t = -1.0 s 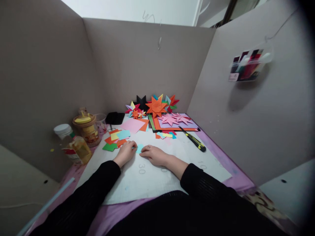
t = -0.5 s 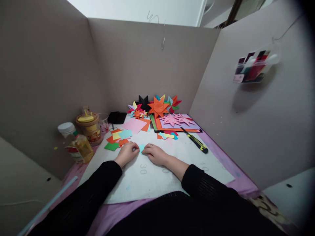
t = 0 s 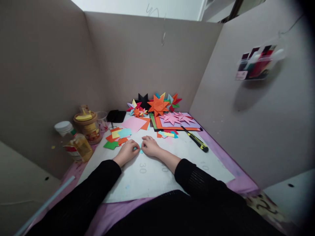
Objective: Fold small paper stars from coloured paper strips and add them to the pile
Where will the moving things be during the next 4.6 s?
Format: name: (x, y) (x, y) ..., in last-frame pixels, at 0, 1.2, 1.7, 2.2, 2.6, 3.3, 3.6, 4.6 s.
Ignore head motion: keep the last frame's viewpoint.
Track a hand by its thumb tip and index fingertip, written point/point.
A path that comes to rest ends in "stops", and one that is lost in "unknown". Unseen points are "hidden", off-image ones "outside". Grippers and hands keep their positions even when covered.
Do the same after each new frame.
right hand: (143, 147)/(142, 147) (143, 147)/(142, 148) (143, 147)/(142, 148) (143, 147)/(142, 148) (142, 148)/(142, 147) (141, 149)/(141, 146) (142, 148)/(143, 144) (144, 145)/(144, 140)

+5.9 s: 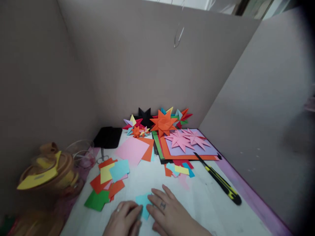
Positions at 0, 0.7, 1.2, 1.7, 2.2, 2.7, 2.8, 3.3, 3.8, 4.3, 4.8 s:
small light blue paper square: (144, 205) (139, 203) (134, 205) (146, 207) (147, 204) (148, 187) (153, 188) (154, 204) (158, 206) (158, 205) (159, 204)
right hand: (152, 229)/(144, 208) outside/(142, 222) (146, 226)/(136, 219) (151, 228)/(145, 228) (158, 201)/(150, 195) (158, 198)/(161, 181) (160, 197)/(160, 185) (165, 201)/(161, 199) (164, 201)/(163, 198) (163, 204)/(162, 197) (168, 199)/(165, 191)

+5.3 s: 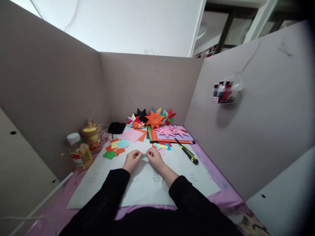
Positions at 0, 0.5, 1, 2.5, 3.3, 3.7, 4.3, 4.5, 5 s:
small light blue paper square: (144, 156) (141, 156) (146, 149) (144, 155) (144, 154) (144, 154) (144, 152) stops
left hand: (142, 153)/(142, 156) (145, 158)/(143, 149) (145, 156)/(142, 150) (141, 153)/(141, 152) (145, 158)/(144, 152) (143, 154)/(143, 154) (142, 154)/(143, 152) (143, 154)/(142, 153) (142, 152)/(140, 154)

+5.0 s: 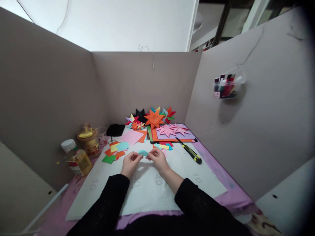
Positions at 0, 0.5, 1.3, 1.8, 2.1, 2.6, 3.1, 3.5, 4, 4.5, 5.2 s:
small light blue paper square: (143, 153) (143, 154) (146, 156) (148, 159) (148, 160) (141, 159) (142, 158) (146, 156) stops
left hand: (142, 156)/(140, 157) (142, 154)/(138, 155) (144, 155)/(144, 157) (145, 159)/(145, 161) (146, 159)/(146, 159) (139, 152)/(138, 155) (140, 152)/(140, 155) (142, 153)/(142, 149) (144, 158)/(144, 152) (145, 158)/(145, 154) (144, 158)/(145, 155)
right hand: (149, 154)/(151, 154) (147, 154)/(149, 152) (149, 154)/(151, 152) (149, 153)/(153, 149) (149, 156)/(151, 153) (146, 159)/(147, 156) (146, 157)/(147, 154) (148, 155)/(149, 154) stops

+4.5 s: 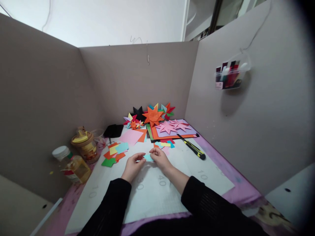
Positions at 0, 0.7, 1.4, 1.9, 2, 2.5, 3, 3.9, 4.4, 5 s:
small light blue paper square: (148, 157) (147, 158) (147, 154) (148, 155) (145, 153) (142, 155) (143, 164) stops
left hand: (145, 159)/(145, 154) (145, 160)/(146, 155) (145, 158)/(144, 155) (145, 159)/(142, 164) (144, 157)/(142, 163) (139, 158)/(139, 152) (137, 169)/(146, 167) (139, 178)/(147, 177) (140, 177)/(147, 178) (139, 177)/(146, 173)
right hand: (150, 155)/(151, 153) (149, 155)/(150, 154) (147, 156)/(148, 154) (153, 149)/(154, 152) (154, 150)/(155, 150) (146, 159)/(143, 159) (147, 164)/(144, 165) (149, 164)/(148, 164) (145, 163)/(145, 163) (145, 163)/(145, 163)

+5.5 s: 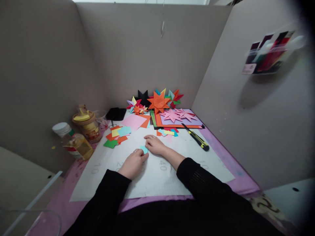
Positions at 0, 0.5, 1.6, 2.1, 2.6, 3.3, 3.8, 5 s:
small light blue paper square: (144, 149) (144, 150) (145, 150) (144, 149) (144, 151) (144, 150) (137, 146) (137, 150)
right hand: (146, 145)/(146, 147) (147, 145)/(146, 146) (147, 149)/(149, 139) (147, 151)/(148, 141) (147, 150)/(149, 141) (146, 146)/(145, 141) (144, 150)/(138, 150) (144, 157)/(138, 158)

